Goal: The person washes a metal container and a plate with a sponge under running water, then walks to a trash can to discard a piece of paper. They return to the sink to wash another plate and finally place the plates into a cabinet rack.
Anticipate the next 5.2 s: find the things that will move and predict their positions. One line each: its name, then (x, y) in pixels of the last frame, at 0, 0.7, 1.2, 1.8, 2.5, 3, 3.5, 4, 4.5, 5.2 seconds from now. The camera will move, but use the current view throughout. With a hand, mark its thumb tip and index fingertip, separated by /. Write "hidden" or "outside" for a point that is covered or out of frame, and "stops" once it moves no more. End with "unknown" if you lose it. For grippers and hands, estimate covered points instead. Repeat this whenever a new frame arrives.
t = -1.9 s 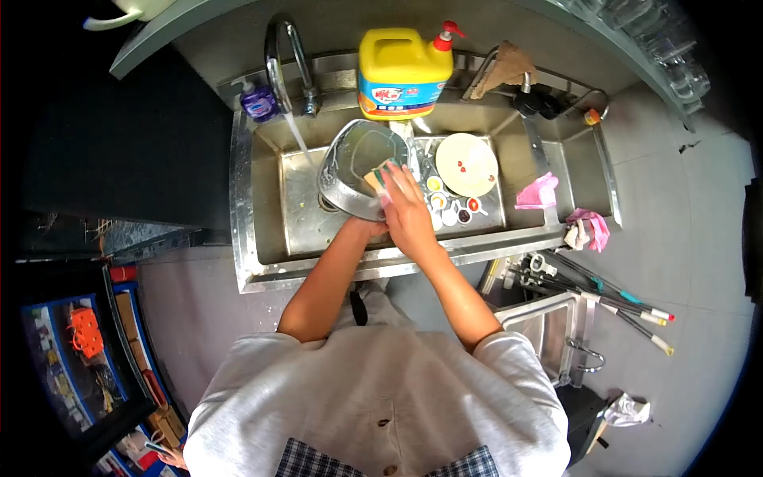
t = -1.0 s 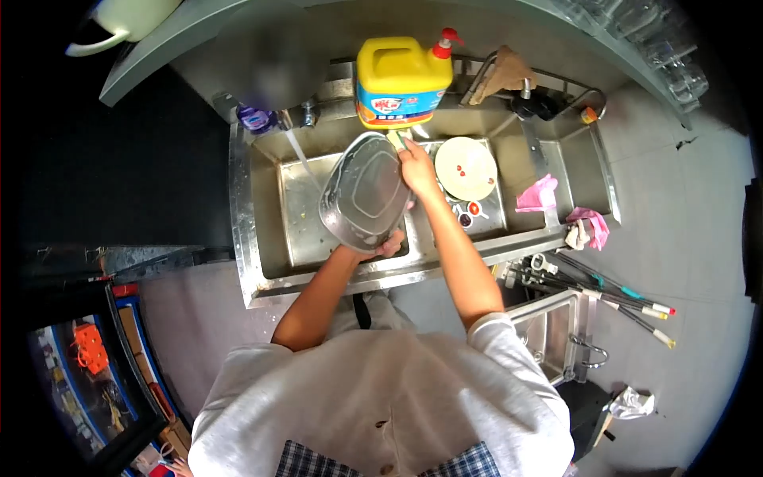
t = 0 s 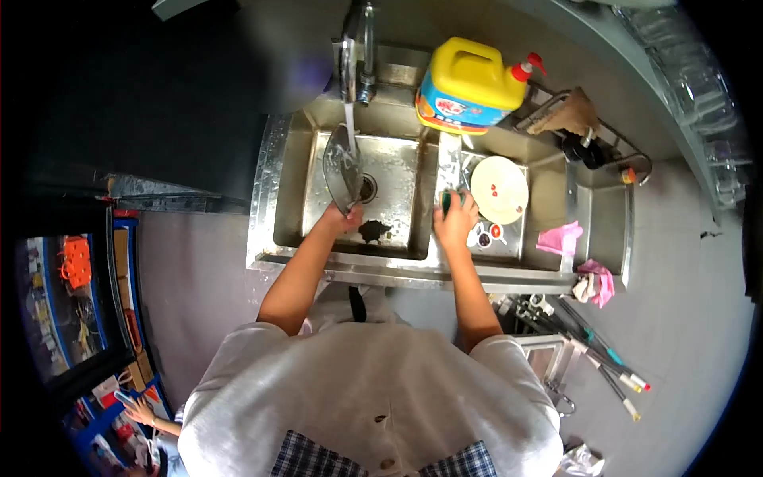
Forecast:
oval metal tray: (342, 169) (347, 162) (348, 155) (361, 148) (353, 151) (335, 154) (357, 181) (359, 183) (364, 179) (355, 154)
left hand: (353, 192)/(354, 198) (349, 173)/(376, 191) (324, 153)/(319, 140) (335, 156)/(344, 157) (338, 174)/(329, 149) (327, 176)/(315, 160) (335, 187)/(341, 190) (342, 195)/(340, 191) (349, 190)/(344, 183) (343, 173)/(336, 166)
right hand: (440, 209)/(453, 192) (381, 129)/(383, 134) (367, 141)/(370, 140) (376, 144)/(373, 147) (374, 173)/(381, 160) (363, 150)/(364, 157) (384, 166)/(384, 164) (379, 177)/(378, 169) (384, 180)/(385, 166) (372, 164)/(371, 154)

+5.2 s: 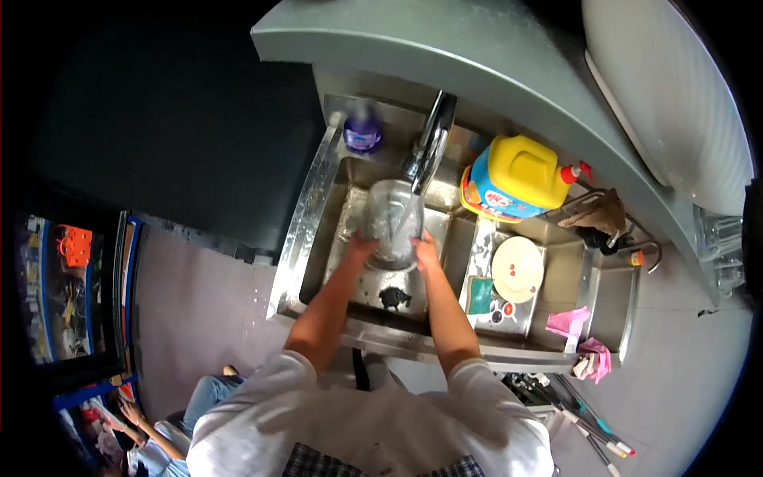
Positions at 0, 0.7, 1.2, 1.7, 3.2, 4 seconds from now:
oval metal tray: (392, 223) (389, 230) (390, 229) (357, 271) (390, 345) (432, 321)
left hand: (376, 240)/(369, 230) (383, 233)/(386, 238) (417, 229)/(414, 211) (381, 271)/(403, 277) (301, 346)/(329, 330) (264, 281)/(256, 267)
right hand: (409, 238)/(410, 227) (386, 234)/(397, 209) (418, 228)/(422, 216) (418, 166)/(422, 164) (489, 330)/(475, 317) (493, 311)/(487, 306)

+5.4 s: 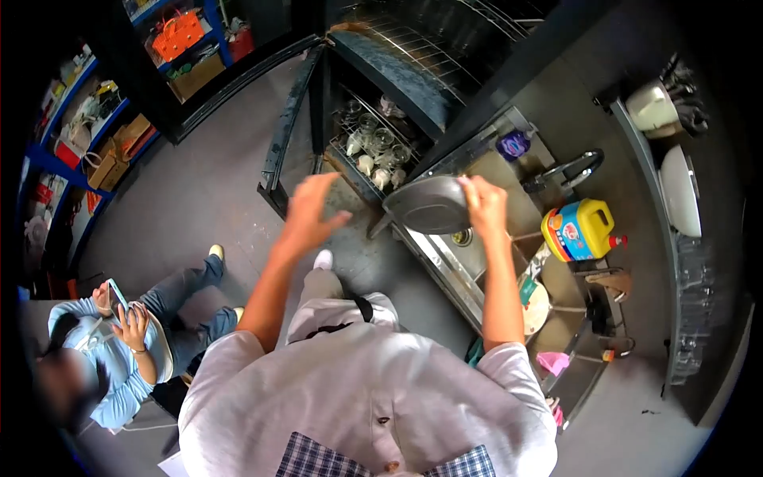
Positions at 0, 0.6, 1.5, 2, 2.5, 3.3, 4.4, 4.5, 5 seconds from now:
oval metal tray: (430, 205) (368, 160) (362, 123) (378, 114) (384, 106) (420, 121) (418, 117) (418, 117) hidden
left hand: (341, 213)/(336, 171) (342, 167)/(343, 158) (354, 132)/(353, 128) (370, 123)/(369, 114) (384, 107)/(383, 100) (423, 131)/(427, 124) (427, 143)/(430, 136) (426, 142)/(428, 142) (362, 150)/(363, 147)
right hand: (463, 181)/(468, 187) (411, 162)/(418, 158) (384, 136)/(389, 137) (386, 144)/(387, 147) (388, 149)/(392, 151) (396, 157)/(393, 158) (395, 143)/(400, 135) (396, 143)/(402, 136) (403, 160)/(402, 147)

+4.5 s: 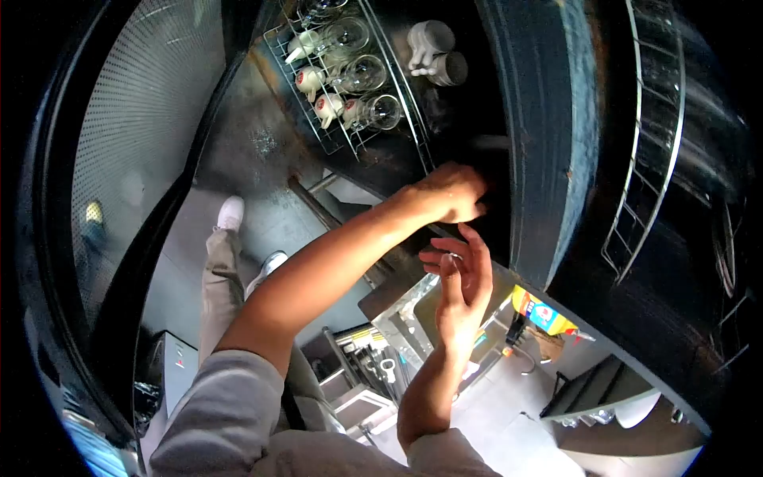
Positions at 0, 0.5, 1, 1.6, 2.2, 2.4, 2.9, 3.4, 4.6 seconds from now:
oval metal tray: (491, 144) hidden hidden (437, 103) (475, 148) (481, 152) (489, 152) (488, 135) hidden
black cabinet door with mesh glass: (137, 155) (137, 155) (137, 155) (137, 155) (137, 155) (137, 155) (137, 155) (137, 155) (127, 138)
left hand: (480, 209)/(477, 195) (380, 329)/(382, 313) (466, 129)/(449, 111) (459, 134)/(459, 100) (481, 186)/(496, 172) (474, 192)/(491, 182) (475, 202)/(491, 194) (461, 177)/(474, 171) unknown
right hand: (447, 258)/(463, 227) (464, 375)/(476, 346) (431, 357)/(436, 334) (428, 228)/(439, 199) (492, 152)/(503, 162) (517, 159)/(519, 162) (534, 187)/(537, 184) (512, 189)/(517, 181) (450, 69)/(459, 72)

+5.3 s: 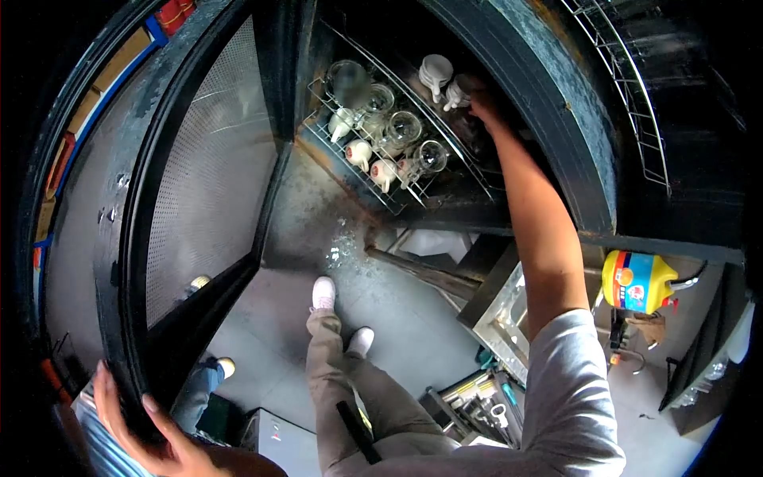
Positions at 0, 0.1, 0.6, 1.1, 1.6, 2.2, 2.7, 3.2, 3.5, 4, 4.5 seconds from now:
cream plate with red pattern: hidden hidden (565, 334) (565, 334) (565, 334) (565, 334) (565, 334) (551, 325) (560, 329) (576, 349) (613, 380)
black cabinet door with mesh glass: (209, 179) (207, 184) (318, 198) (480, 162) (459, 111) hidden hidden hidden hidden hidden hidden
left hand: (137, 399)/(100, 373) (131, 396)/(89, 366) (381, 468)/outside (594, 324)/(605, 307) (565, 277)/(568, 268) (577, 382)/(581, 373) (550, 412)/(555, 404) (536, 419)/(536, 412) (546, 417)/(545, 411) (567, 375)/(571, 371) (612, 367)/(602, 367)
right hand: (466, 84)/(472, 74) (468, 87)/(477, 77) (560, 373)/(571, 353) (571, 427)/(571, 422) (586, 394)/(587, 390) (592, 360)/(586, 360) (565, 353)/(560, 353) (546, 343)/(540, 347) (559, 345)/(555, 346) (574, 365)/(575, 364) (607, 406)/(608, 403)

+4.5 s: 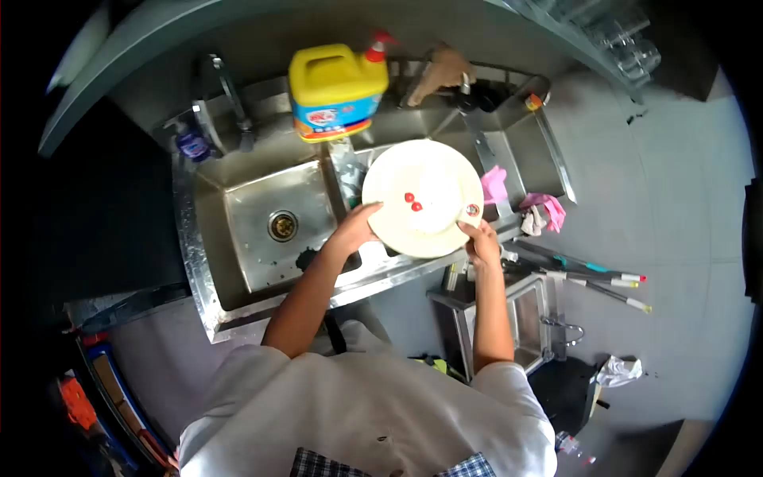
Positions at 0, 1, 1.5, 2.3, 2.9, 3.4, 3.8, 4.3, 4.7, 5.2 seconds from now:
yellow and green sponge: (356, 203) (364, 196) (368, 192) (383, 63) (385, 70) (403, 94) (401, 180) (385, 206) (367, 209) (349, 196)
cream plate with red pattern: (422, 198) (260, 239) (277, 233) (271, 247) (268, 253) (271, 246) (279, 217) (282, 227) stops
left hand: (380, 203)/(389, 205) (245, 274)/(241, 259) (259, 258)/(258, 250) (259, 275)/(258, 266) (253, 281)/(253, 272) (255, 273)/(256, 266) (264, 234)/(264, 231) (270, 243)/(268, 243) (262, 238)/(267, 237) (396, 210)/(368, 182)
right hand: (460, 223)/(463, 216) (295, 144)/(298, 145) (364, 197)/(380, 169) (389, 36)/(387, 39) (394, 40)/(388, 40) (427, 72)/(395, 62) (416, 156)/(395, 155) (408, 181)/(377, 173) (388, 180)/(354, 177) (361, 169)/(334, 171)

